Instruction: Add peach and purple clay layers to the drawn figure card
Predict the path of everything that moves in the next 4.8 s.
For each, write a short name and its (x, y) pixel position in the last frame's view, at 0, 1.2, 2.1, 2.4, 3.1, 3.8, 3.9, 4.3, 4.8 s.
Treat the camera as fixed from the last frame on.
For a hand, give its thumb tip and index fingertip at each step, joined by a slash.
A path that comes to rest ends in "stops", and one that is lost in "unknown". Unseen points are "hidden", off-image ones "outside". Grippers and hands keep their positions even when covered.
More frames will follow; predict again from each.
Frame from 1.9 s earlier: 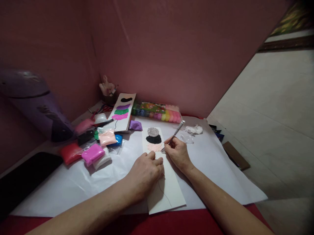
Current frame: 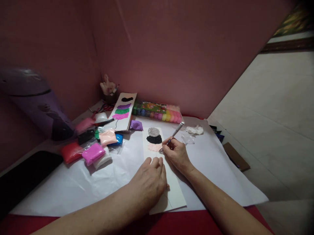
metal fork: (172, 137) (171, 137) (176, 136) (175, 136) (171, 137) (184, 134) (184, 134) (186, 134) (177, 144)
left hand: (170, 183)/(162, 168) (169, 182)/(162, 169) (170, 183)/(163, 166) (167, 181)/(163, 166) (169, 182)/(163, 166) (156, 164)/(149, 165) (153, 164)/(148, 168) (157, 168)/(153, 172) (157, 154)/(160, 150)
right hand: (165, 145)/(162, 145) (161, 144)/(161, 146) (167, 144)/(166, 144) (166, 144)/(166, 143) (162, 144)/(160, 145) (171, 137)/(172, 138) (172, 136)/(172, 138) (172, 134)/(173, 137) (168, 146)/(163, 147)

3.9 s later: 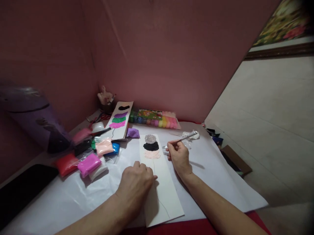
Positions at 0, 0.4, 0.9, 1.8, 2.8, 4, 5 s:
metal fork: (180, 140) (182, 140) (172, 151) (138, 149) (140, 149) (139, 149) (137, 148)
left hand: (150, 173)/(145, 177) (154, 177)/(150, 181) (153, 162)/(156, 158) (144, 144)/(141, 147) (146, 144)/(143, 147) (145, 144)/(143, 146) (140, 145)/(140, 144)
right hand: (168, 142)/(169, 144) (168, 141)/(170, 144) (163, 153)/(158, 154) (166, 141)/(165, 151) (164, 142)/(164, 155) stops

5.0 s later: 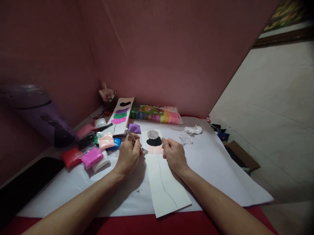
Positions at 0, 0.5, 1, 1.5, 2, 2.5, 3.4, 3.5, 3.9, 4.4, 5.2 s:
metal fork: (137, 142) (140, 143) (139, 143) (141, 144) (141, 144) (141, 144) (131, 140) (131, 139) (137, 140) stops
left hand: (139, 139)/(139, 139) (144, 139)/(143, 140) (143, 139)/(143, 141) (147, 140)/(146, 142) (148, 141)/(146, 142) (147, 141)/(145, 142) (137, 135)/(136, 138) (137, 136)/(136, 139) (144, 137)/(142, 140) stops

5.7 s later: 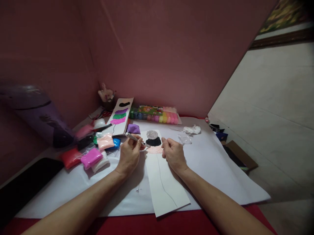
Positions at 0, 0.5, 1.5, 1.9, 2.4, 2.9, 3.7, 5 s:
metal fork: (138, 140) (137, 140) (137, 141) (136, 141) (136, 141) (136, 142) (136, 142) (143, 150)
left hand: (143, 137)/(141, 140) (142, 137)/(139, 139) (141, 138)/(140, 141) (140, 137)/(139, 140) (141, 138)/(139, 141) (140, 138)/(138, 141) (140, 139)/(139, 142) (150, 148)/(150, 150)
right hand: (162, 138)/(163, 150) (162, 138)/(163, 150) (162, 138)/(163, 150) (162, 138)/(163, 150) (162, 138)/(163, 150) (162, 138)/(163, 150) (162, 138)/(163, 150) (154, 153)/(151, 145)

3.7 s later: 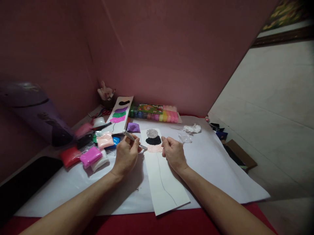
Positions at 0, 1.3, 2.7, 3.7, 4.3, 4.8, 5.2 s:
metal fork: (135, 141) (143, 149) (174, 135) (174, 136) (175, 136) (173, 135) (171, 136)
left hand: (140, 138)/(138, 141) (150, 147)/(150, 149) (161, 172)/(156, 177) stops
right hand: (162, 137)/(163, 149) (153, 152)/(150, 144) (166, 135)/(168, 139) (167, 135)/(169, 138) (166, 135)/(168, 138) (163, 135)/(166, 139) (162, 136)/(163, 139)

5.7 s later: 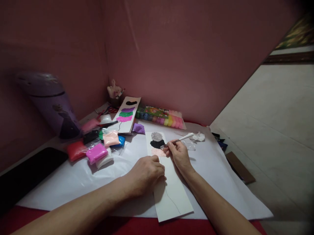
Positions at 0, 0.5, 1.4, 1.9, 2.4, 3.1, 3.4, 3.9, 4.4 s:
metal fork: (177, 141) (179, 141) (183, 141) (185, 139) (192, 133) (185, 142) (181, 147) stops
purple cartoon water bottle: (53, 106) (53, 106) (53, 106) (53, 106) (53, 106) (53, 106) (53, 106) (53, 108) (41, 94)
right hand: (167, 140)/(168, 144) (169, 140)/(170, 144) (173, 140)/(175, 143) (173, 138)/(175, 141) (184, 134)/(181, 135) (175, 145)/(171, 145) (165, 159)/(161, 159) (172, 155)/(170, 159) (164, 154)/(163, 157)

